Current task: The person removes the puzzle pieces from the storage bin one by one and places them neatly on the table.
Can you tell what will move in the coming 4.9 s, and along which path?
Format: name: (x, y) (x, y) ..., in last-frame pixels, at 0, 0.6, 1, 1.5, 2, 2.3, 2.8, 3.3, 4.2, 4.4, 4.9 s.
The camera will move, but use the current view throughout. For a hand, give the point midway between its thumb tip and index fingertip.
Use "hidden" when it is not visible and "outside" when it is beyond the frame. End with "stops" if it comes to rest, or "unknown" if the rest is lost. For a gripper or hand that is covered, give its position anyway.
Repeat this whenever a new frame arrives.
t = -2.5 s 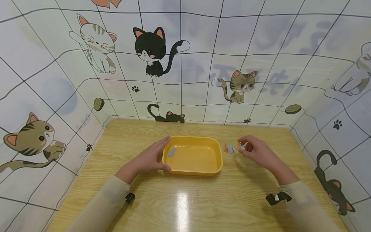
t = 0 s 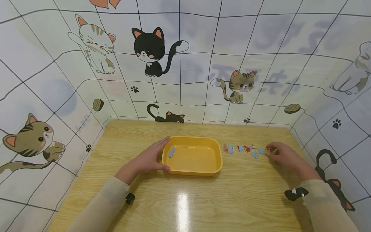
right hand: (270, 152) (269, 152) (269, 152) (269, 152) (268, 150) (260, 145) (233, 142) (207, 146) (180, 150) (178, 152) (175, 152)

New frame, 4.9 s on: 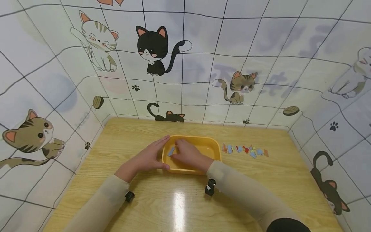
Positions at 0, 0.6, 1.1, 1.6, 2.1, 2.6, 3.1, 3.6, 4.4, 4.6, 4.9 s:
light blue puzzle piece: (171, 151) (171, 152) (171, 152) (171, 153) (172, 154) (178, 156) (189, 153) (200, 151) (219, 149) (223, 149) (232, 147)
right hand: (175, 151) (173, 153) (173, 153) (172, 153) (174, 155) (179, 158) (191, 154) (201, 151) (219, 149) (224, 148) (234, 147)

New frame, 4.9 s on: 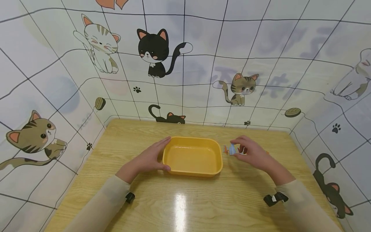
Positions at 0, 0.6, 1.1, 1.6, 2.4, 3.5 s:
light blue puzzle piece: (233, 149) (252, 149) (263, 150) (270, 152) (275, 155) (272, 155)
right hand: (234, 149) (253, 149) (264, 150) (272, 152) (278, 155) (275, 155)

